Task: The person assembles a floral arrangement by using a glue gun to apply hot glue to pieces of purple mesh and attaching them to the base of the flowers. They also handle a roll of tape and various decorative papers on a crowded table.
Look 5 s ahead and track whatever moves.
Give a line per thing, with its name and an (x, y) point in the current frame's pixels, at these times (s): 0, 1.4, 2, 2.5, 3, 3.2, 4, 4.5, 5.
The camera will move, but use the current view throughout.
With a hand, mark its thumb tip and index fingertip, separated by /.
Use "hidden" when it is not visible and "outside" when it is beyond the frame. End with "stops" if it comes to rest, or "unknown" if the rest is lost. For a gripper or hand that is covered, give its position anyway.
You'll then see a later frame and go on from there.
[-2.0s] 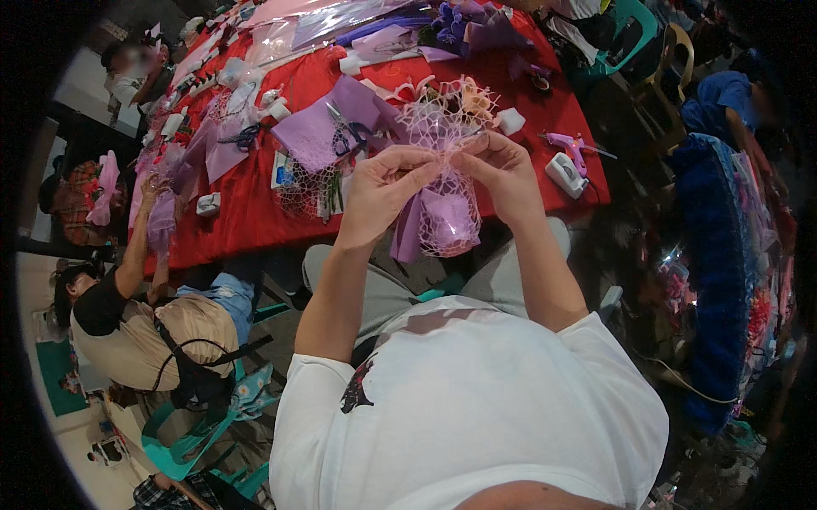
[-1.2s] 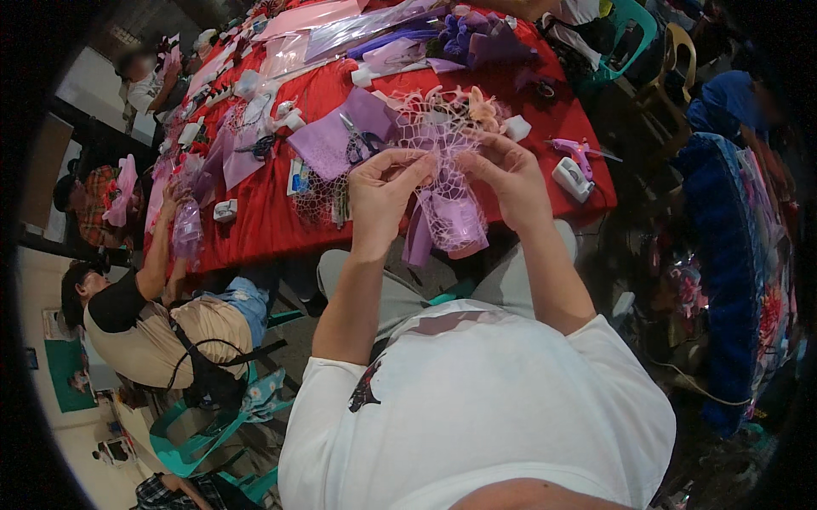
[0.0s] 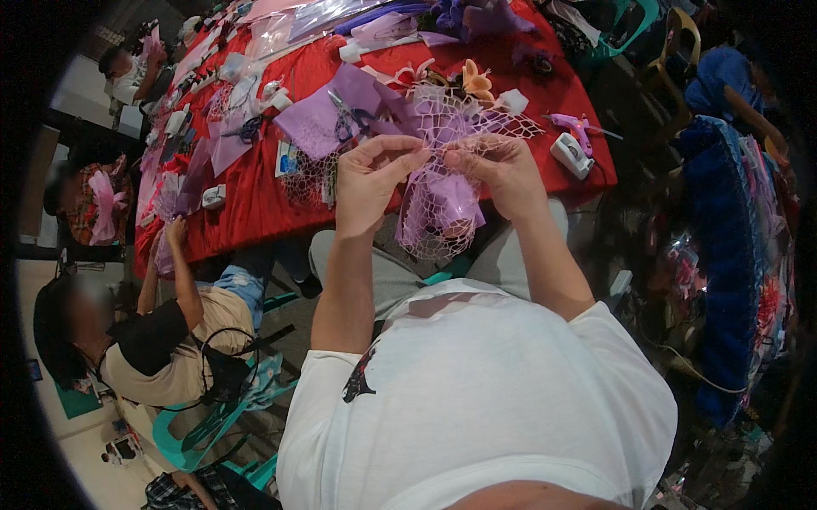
pink-purple mesh piece: (437, 156) (449, 179) (444, 158) (436, 158) (435, 156) (436, 147) (439, 138) (437, 133) (436, 140)
left hand: (422, 152)/(421, 144) (436, 174)/(443, 167) (430, 158)/(434, 150) (423, 162)/(428, 153) (423, 159)/(428, 149) (420, 155)/(426, 147) (423, 144)/(418, 146) (429, 159)/(429, 139) (432, 159)/(427, 141)
right hand: (455, 156)/(449, 149) (448, 177)/(445, 146) (456, 157)/(453, 155) (455, 156)/(454, 155) (444, 169)/(449, 157) (439, 174)/(444, 158) (438, 168)/(446, 159) (442, 158)/(448, 150) (443, 148)/(437, 160)

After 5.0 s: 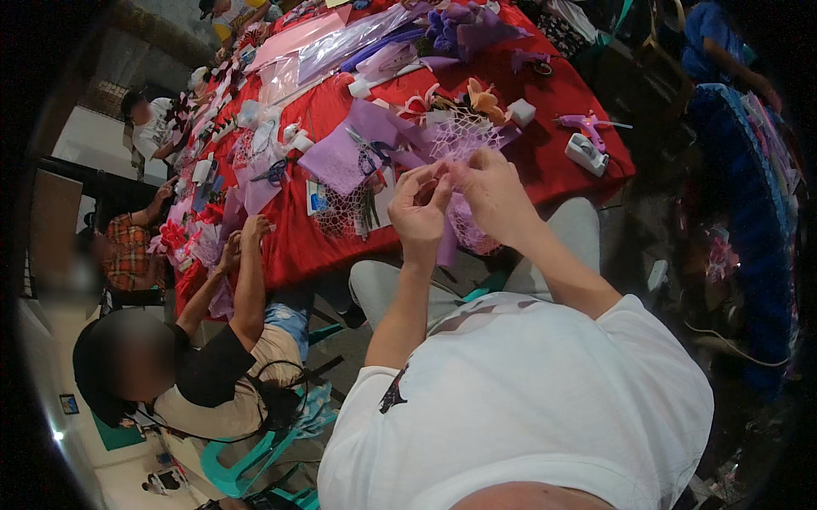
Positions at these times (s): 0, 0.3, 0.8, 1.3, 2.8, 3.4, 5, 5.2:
pink-purple mesh piece: (449, 163) (456, 166) (452, 177) (452, 185) (454, 179) (449, 169) (443, 178) (446, 177)
left hand: (449, 181)/(442, 165) (461, 184)/(450, 167) (451, 187)/(446, 179) (449, 188)/(443, 183) (459, 183)/(453, 183) (457, 184)/(454, 180) (459, 186)/(435, 181) (460, 184)/(434, 180)
right hand: (456, 170)/(454, 182) (458, 177)/(461, 179) (471, 176)/(452, 157) (462, 171)/(445, 165) (582, 103)/(575, 89) (459, 159)/(460, 144) (439, 149)/(434, 141) (447, 138)/(447, 123)

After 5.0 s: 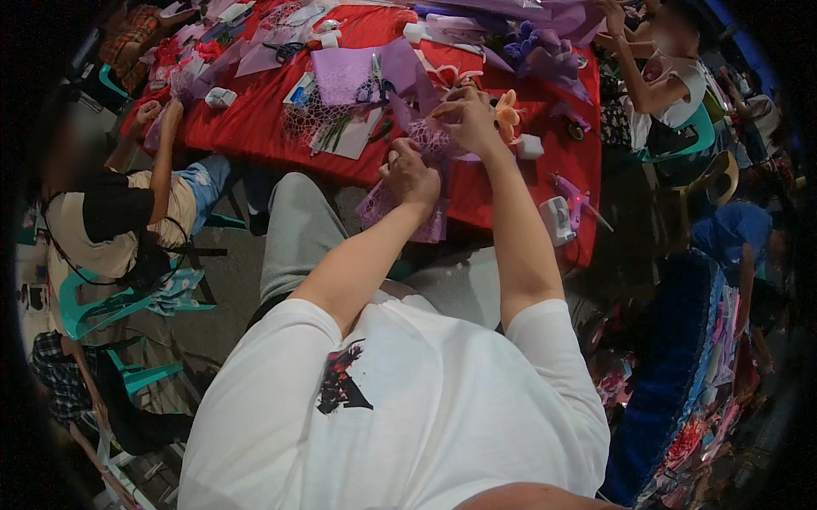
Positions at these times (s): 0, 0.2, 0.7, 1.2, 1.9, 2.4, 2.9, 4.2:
pink-purple mesh piece: (419, 148) (422, 148) (425, 150) (417, 154) (415, 154) (411, 150) (423, 125) (435, 125)
pink hot glue gun: (572, 195) (572, 195) (572, 195) (571, 195) (605, 188) (498, 166) (496, 160) (498, 158)
left hand: (427, 164)/(410, 146) (429, 163)/(409, 144) (429, 164)/(409, 144) (421, 161)/(402, 144) (418, 152)/(391, 142) (412, 139)/(385, 132) (419, 129)/(420, 119) (430, 130)/(433, 116)
right hand: (434, 122)/(436, 112) (449, 115)/(459, 105) (490, 111)/(496, 103) (587, 208)/(594, 214) (603, 202)/(612, 204) (493, 183)/(495, 177) (481, 175)/(483, 168) (482, 172)/(482, 170)

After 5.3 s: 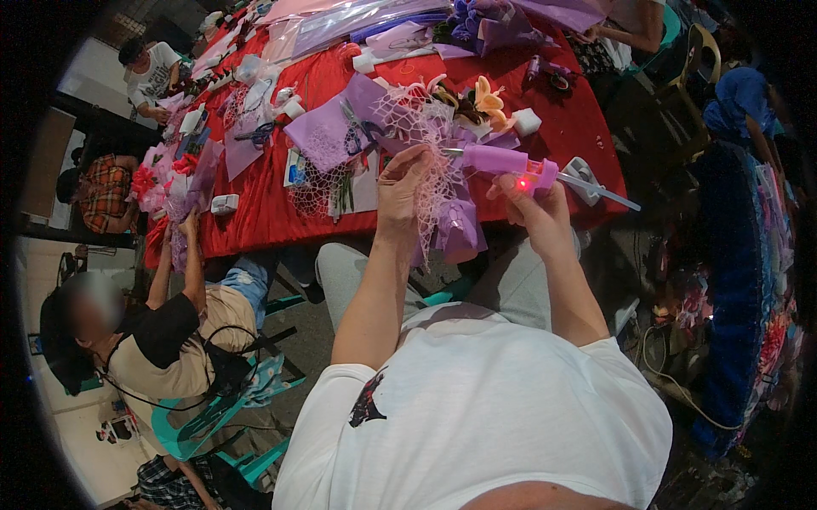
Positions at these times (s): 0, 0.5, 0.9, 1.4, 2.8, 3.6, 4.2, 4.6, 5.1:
pink-purple mesh piece: (431, 153) (416, 144) (509, 216) (611, 257) (616, 267) (608, 250) (533, 170) (432, 159) (418, 154)
pink hot glue gun: (509, 164) (523, 159) (524, 138) (495, 167) (497, 165) (496, 167) (535, 143) (547, 154) (496, 182)
left hand: (426, 160)/(423, 145) (410, 151)/(405, 140) (505, 232)/(504, 225) (582, 271)/(594, 266) (582, 283)/(603, 272) (578, 273)/(597, 262) (519, 183)/(516, 174) (426, 157)/(422, 152) (410, 161)/(406, 154)
right hand: (505, 182)/(498, 184) (524, 172)/(512, 174) (516, 170)/(526, 147) (488, 186)/(496, 161) (488, 178)/(497, 163) (488, 178)/(498, 164) (528, 171)/(538, 160) (532, 170)/(539, 166) (483, 199)/(485, 188)

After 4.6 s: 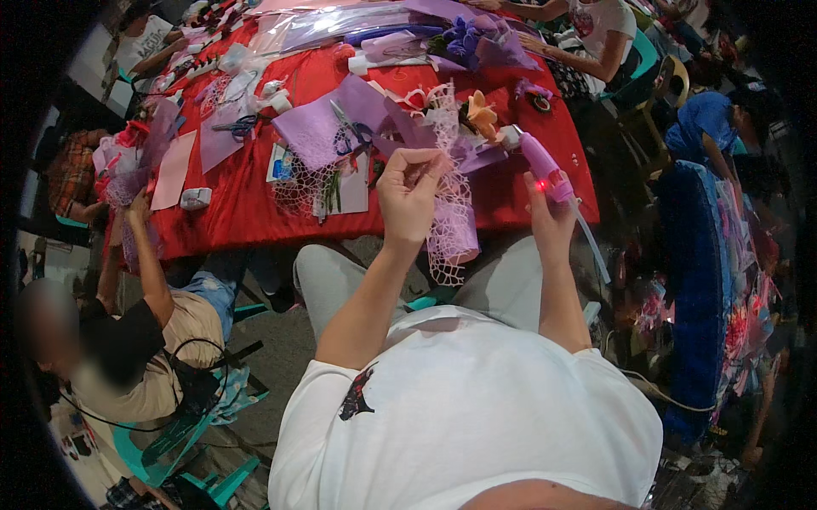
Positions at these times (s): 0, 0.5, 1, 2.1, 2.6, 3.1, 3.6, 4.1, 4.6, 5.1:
pink-purple mesh piece: (446, 163) (435, 157) (440, 162) (446, 164) (447, 162) (444, 157) (444, 161) (444, 162) (415, 151) (371, 151)
pink hot glue gun: (544, 167) (513, 188) (520, 190) (526, 193) (523, 192) (529, 189) (525, 191) (525, 191) (537, 181) (591, 167)
left hand: (440, 160)/(436, 155) (426, 162)/(422, 155) (431, 167)/(427, 155) (436, 175)/(430, 162) (437, 173)/(432, 159) (432, 167)/(428, 154) (436, 173)/(428, 158) (433, 170)/(426, 157) (399, 153)/(396, 144) (353, 146)/(352, 139)
right hand: (530, 180)/(536, 178) (500, 202)/(498, 193) (506, 207)/(500, 194) (514, 212)/(503, 194) (509, 213)/(503, 197) (516, 205)/(507, 198) (512, 208)/(508, 200) (510, 208)/(505, 197) (530, 207)/(514, 194) (575, 181)/(567, 176)

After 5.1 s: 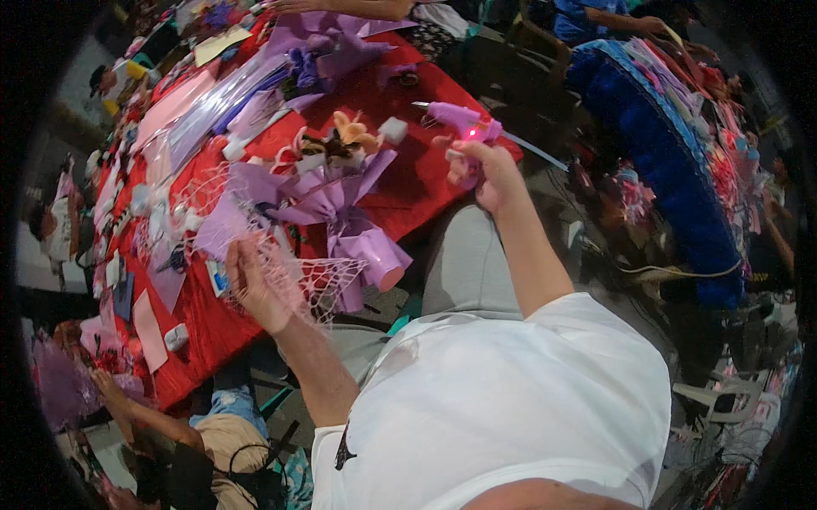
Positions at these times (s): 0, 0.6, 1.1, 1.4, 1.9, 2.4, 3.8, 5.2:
pink-purple mesh piece: (259, 240) (243, 244) (240, 246) (237, 250) (252, 262) (281, 222) (330, 266) (286, 274)
pink hot glue gun: (463, 122) (494, 129) (478, 126) (476, 126) (472, 131) stops
left hand: (242, 246)/(240, 239) (226, 255)/(221, 244) (226, 253)/(218, 249) (227, 263)/(216, 256) (243, 264)/(240, 256) (276, 224)/(273, 221) (325, 264)/(325, 260) (284, 281)/(282, 275)
right hand: (459, 144)/(449, 143) (492, 140)/(503, 141) (481, 134)/(497, 133) (483, 124)/(496, 123) (372, 297)/(356, 283) (368, 314)/(361, 303) (375, 221)/(369, 202) (396, 182)/(390, 166)

